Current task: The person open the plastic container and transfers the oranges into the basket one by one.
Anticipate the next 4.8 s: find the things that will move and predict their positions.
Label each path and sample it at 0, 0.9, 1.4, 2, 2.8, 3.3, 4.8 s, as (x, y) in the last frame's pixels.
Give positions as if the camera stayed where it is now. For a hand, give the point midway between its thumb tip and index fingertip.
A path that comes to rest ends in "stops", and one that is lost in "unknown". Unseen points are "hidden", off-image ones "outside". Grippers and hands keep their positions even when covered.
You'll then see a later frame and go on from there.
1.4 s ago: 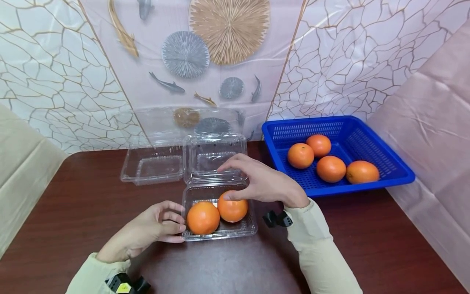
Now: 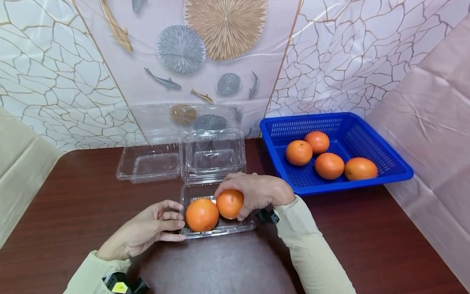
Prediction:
round orange: (230, 204) (230, 206) (231, 202) (236, 195) (251, 178) (267, 165) (303, 168)
right hand: (233, 209) (234, 210) (235, 207) (236, 201) (247, 181) (262, 167) (301, 165)

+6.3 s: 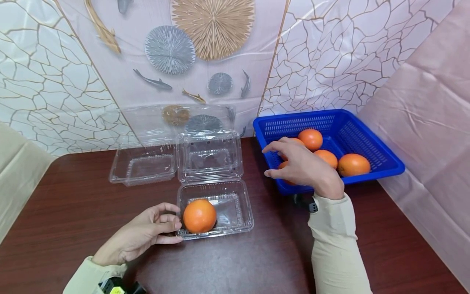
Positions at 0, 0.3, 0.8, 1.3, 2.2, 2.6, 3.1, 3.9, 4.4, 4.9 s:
right hand: (269, 163) (264, 165) (248, 170) (236, 177) (221, 190) (214, 197) (206, 206) (199, 221) stops

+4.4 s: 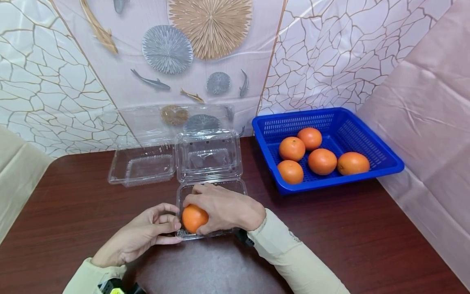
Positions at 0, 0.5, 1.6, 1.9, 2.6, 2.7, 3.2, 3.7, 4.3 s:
round orange: (195, 218) (195, 216) (198, 211) (203, 203) (209, 193) (210, 191) (213, 188) (223, 180) (241, 168)
right hand: (197, 220) (197, 218) (198, 212) (203, 205) (209, 196) (210, 195) (212, 191) (222, 182) (237, 169)

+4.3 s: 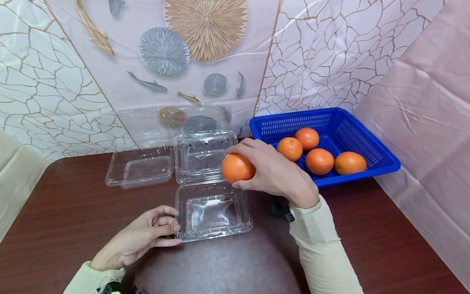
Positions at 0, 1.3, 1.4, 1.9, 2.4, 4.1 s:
round orange: (238, 168) (267, 155) (269, 154) (280, 151) (288, 152) (310, 161)
right hand: (235, 170) (264, 154) (266, 154) (278, 150) (286, 151) (315, 163)

